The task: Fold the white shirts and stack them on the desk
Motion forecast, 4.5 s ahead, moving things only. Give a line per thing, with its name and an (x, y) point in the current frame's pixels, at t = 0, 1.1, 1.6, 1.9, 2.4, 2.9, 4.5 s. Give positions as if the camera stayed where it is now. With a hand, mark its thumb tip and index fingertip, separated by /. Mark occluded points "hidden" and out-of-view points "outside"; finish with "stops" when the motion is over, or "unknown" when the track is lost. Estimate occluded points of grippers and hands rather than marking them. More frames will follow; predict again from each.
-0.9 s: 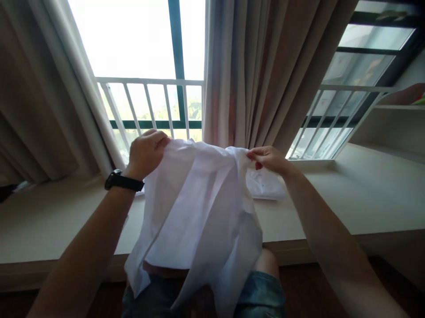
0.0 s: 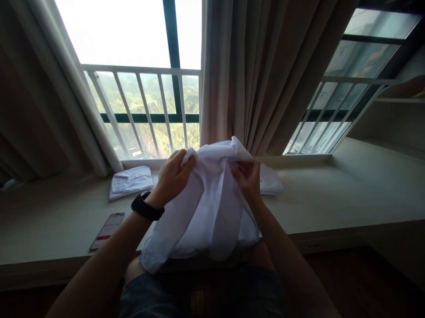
white long-sleeved shirt: (203, 201) (201, 167) (214, 165) (210, 230) (207, 235) (213, 222) (225, 211)
left hand: (195, 162)/(189, 170) (120, 99)/(122, 103) (139, 132)/(132, 132) (161, 205)/(161, 208) (172, 229)/(171, 225) (181, 236)/(186, 236) (164, 166)/(160, 157)
right hand: (237, 165)/(240, 160) (311, 98)/(313, 103) unknown

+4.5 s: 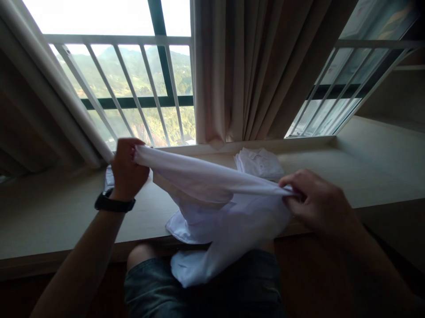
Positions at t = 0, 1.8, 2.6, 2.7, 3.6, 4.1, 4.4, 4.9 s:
white long-sleeved shirt: (219, 203) (195, 103) (197, 203) (197, 205) (197, 207) (199, 205) (201, 204) (202, 201)
left hand: (147, 155)/(142, 145) (104, 71)/(105, 76) (153, 247)/(153, 240) (150, 245)/(145, 239) (146, 242)/(140, 238) (144, 243)/(139, 239) (181, 210)/(182, 202) (200, 203)/(201, 195)
right hand: (287, 196)/(278, 189) (276, 75)/(279, 76) (247, 227)/(254, 213) (253, 219)/(266, 211) (281, 200)/(264, 192) (303, 211)/(288, 200) (288, 209)/(270, 204) (309, 212)/(296, 202)

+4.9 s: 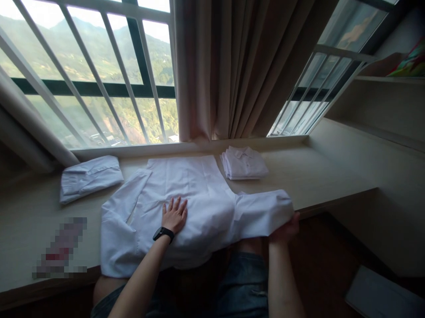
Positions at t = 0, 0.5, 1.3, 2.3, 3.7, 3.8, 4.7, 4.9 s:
white long-sleeved shirt: (187, 208) (187, 205) (188, 205) (175, 211) (181, 205) stops
right hand: (296, 213)/(283, 203) (314, 231)/(304, 227) (335, 205)/(332, 200) unknown

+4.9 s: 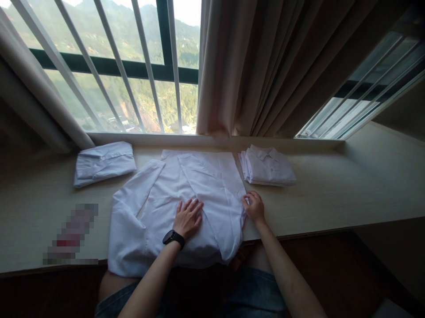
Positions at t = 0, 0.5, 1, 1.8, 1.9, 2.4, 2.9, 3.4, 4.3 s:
white long-sleeved shirt: (196, 205) (191, 207) (190, 204) (197, 207) (197, 209) (191, 212) (191, 215) (188, 218) (191, 219)
left hand: (201, 216)/(204, 204) (200, 216)/(203, 202) (200, 215)/(203, 201) (201, 217)/(205, 206) (202, 218)/(205, 206) (153, 240)/(150, 224) (112, 254)/(99, 251) (92, 275)/(92, 270) (75, 282)/(85, 276)
right hand: (242, 197)/(242, 197) (194, 160)/(197, 159) (204, 157)/(205, 158) (246, 210)/(246, 211) (246, 211)/(246, 208) (216, 230)/(213, 216) (214, 233)/(212, 219) unknown

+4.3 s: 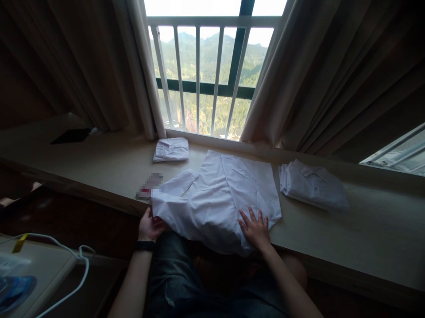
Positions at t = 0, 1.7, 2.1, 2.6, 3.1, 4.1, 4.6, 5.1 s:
white long-sleeved shirt: (224, 201) (226, 200) (225, 200) (226, 200) (232, 210) (235, 206) (232, 200) (229, 203)
right hand: (241, 222)/(241, 211) (244, 226)/(242, 213) (240, 215)/(240, 208) (236, 217)/(235, 206) (203, 194)/(204, 172) (219, 190)/(216, 191) (235, 204)/(234, 193) (257, 181)/(259, 184)

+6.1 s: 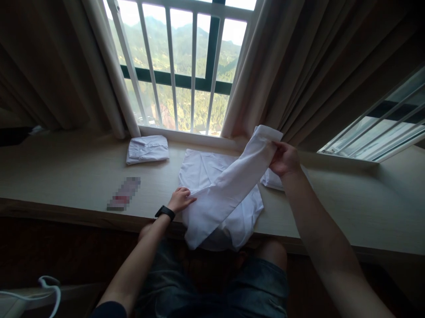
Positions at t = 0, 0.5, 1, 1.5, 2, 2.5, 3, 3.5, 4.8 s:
left hand: (196, 199)/(191, 199) (187, 195)/(184, 199) (188, 193)/(183, 197) (189, 194)/(183, 196) (189, 193)/(183, 190) (188, 194)/(183, 190) (188, 194)/(183, 190) (188, 194)/(183, 190) (179, 212)/(172, 210)
right hand: (273, 143)/(271, 139) (246, 148)/(245, 146) unknown

